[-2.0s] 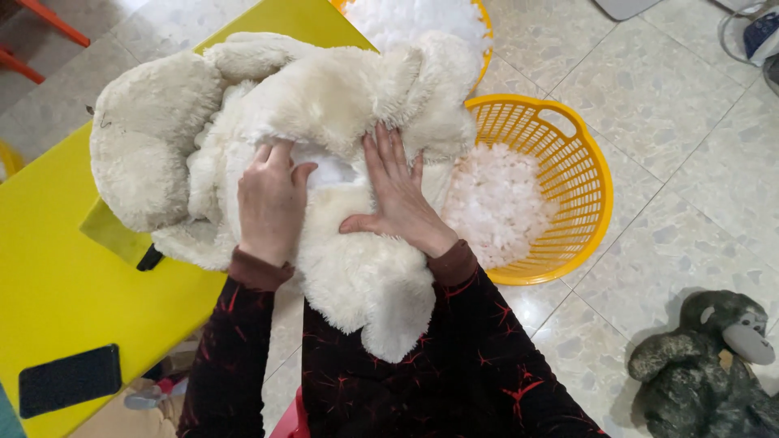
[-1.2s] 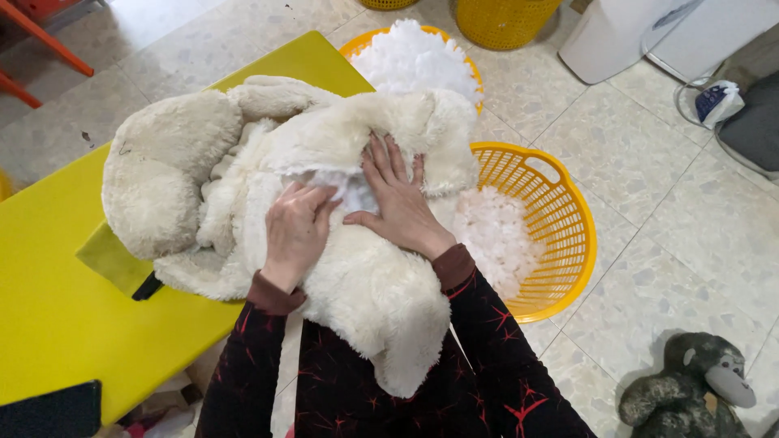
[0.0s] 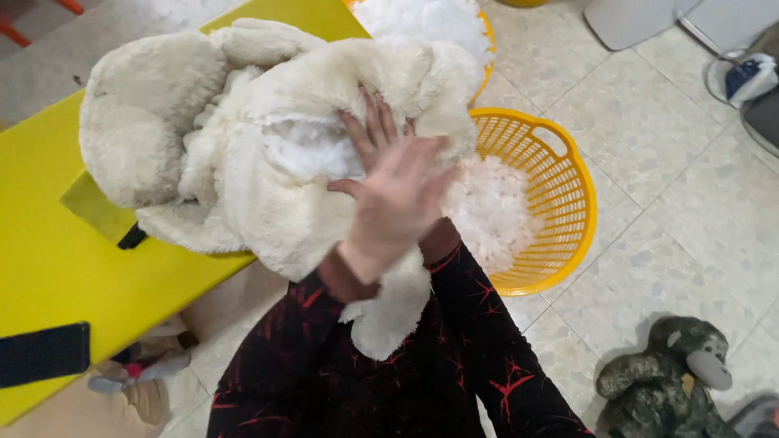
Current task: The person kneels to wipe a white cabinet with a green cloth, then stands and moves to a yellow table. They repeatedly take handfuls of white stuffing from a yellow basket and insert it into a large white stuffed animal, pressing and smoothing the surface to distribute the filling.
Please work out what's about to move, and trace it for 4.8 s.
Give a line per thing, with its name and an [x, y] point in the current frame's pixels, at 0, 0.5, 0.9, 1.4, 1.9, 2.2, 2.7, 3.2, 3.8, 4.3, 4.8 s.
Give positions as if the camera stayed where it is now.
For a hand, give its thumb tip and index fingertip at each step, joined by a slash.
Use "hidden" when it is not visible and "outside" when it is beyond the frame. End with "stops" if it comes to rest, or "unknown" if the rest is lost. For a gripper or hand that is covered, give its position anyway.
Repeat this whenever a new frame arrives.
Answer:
large white plush animal: [292, 158] [288, 175] [287, 174] [278, 176] [314, 156] [292, 162] [281, 175] [289, 167] [286, 171] [294, 171] [301, 165]
tuft of white stuffing: hidden hidden hidden hidden hidden hidden hidden [304, 178] [535, 217] hidden hidden
tuft of white stuffing: hidden hidden hidden hidden hidden hidden hidden hidden hidden [305, 166] [458, 168]
left hand: [445, 179]/[437, 149] [323, 150]/[293, 110] [323, 169]/[329, 164] [311, 171]/[305, 160] [436, 164]/[433, 152] [518, 196]/[529, 149] [307, 166]/[304, 148] [280, 188]/[298, 166] [505, 195]/[543, 156] [309, 173]/[303, 159] [429, 175]/[440, 164]
right hand: [334, 176]/[340, 110] [341, 147]/[341, 119] [363, 126]/[349, 100] [339, 159]/[325, 140] [308, 187]/[305, 130] [325, 180]/[320, 124] [334, 160]/[309, 128] [324, 167]/[319, 164] [335, 165]/[315, 143] [315, 175]/[307, 152] [334, 169]/[327, 156]

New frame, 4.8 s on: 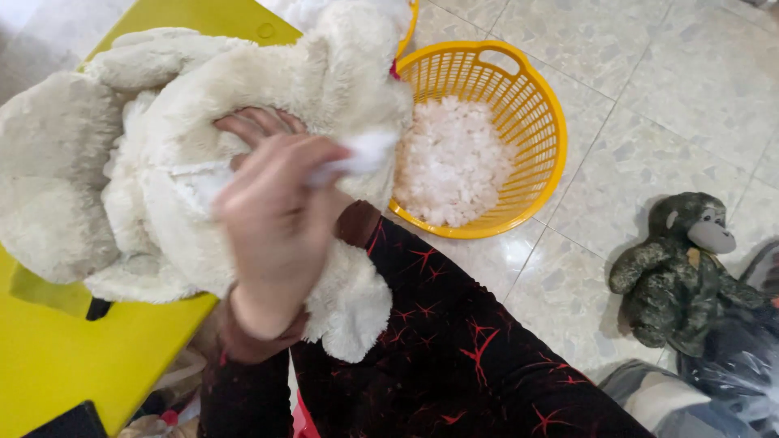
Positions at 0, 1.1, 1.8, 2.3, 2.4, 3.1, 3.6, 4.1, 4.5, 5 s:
large white plush animal: [213, 176] [194, 184] [197, 209] [199, 187] [196, 193] [174, 193] [181, 194] [181, 191] [180, 191] [163, 197]
tuft of white stuffing: hidden hidden hidden hidden hidden hidden [252, 163] [442, 146] hidden hidden
left hand: [329, 169]/[337, 155] [211, 195]/[201, 187] [405, 86]/[401, 65] [165, 179]/[178, 167] [178, 185]/[188, 166] [236, 187]/[188, 120] [250, 183]/[195, 127] [286, 205]/[225, 99] [225, 169]/[216, 159] [219, 184]/[145, 125]
right hand: [254, 172]/[242, 160] [224, 241]/[206, 136] [251, 214]/[224, 171] [247, 136]/[243, 131] [238, 135]/[233, 130] [221, 149]/[189, 127] [266, 170]/[259, 165] [442, 152]/[445, 142] [417, 172]/[417, 137] [249, 156]/[220, 122]

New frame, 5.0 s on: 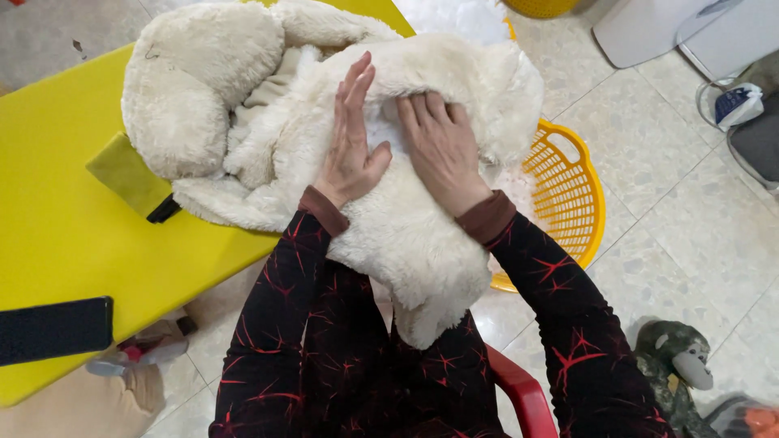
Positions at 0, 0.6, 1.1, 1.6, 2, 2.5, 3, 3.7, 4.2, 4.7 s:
tuft of white stuffing: hidden hidden hidden [447, 160] [585, 181] hidden hidden hidden hidden hidden
left hand: [380, 146]/[373, 75] [374, 115]/[392, 70] [411, 174]/[440, 126] [430, 184]/[434, 116] [430, 189]/[432, 119] [418, 178]/[428, 102] [412, 150]/[429, 105] [403, 165]/[430, 99] [410, 170]/[423, 104] [421, 149]/[428, 105]
right hand: [414, 133]/[409, 96] [415, 184]/[406, 174] [431, 168]/[430, 135] [454, 162]/[445, 151] [583, 192]/[600, 174] [418, 147]/[422, 121] [438, 159]/[438, 153] [522, 197]/[531, 175] [408, 140]/[417, 146] [504, 182]/[509, 186]

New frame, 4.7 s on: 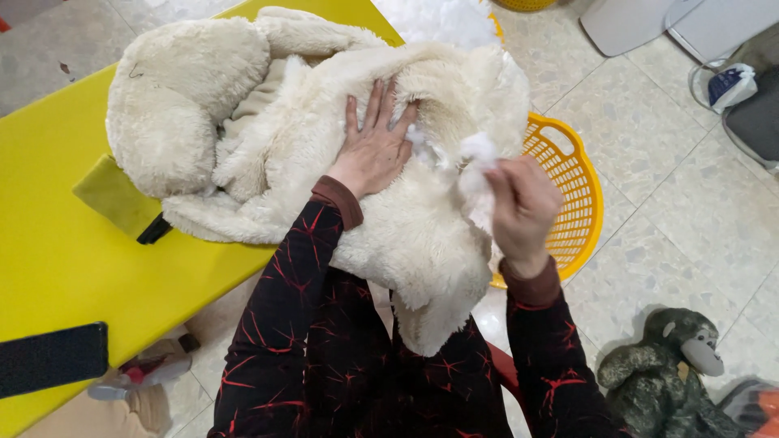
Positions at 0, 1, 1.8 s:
large white plush animal: [323, 152] [344, 149] [347, 148]
left hand: [409, 145]/[413, 102] [367, 138]/[365, 129] [555, 150]/[563, 133]
right hand: [492, 172]/[496, 175] [368, 175]/[366, 99] [355, 185]/[358, 106]

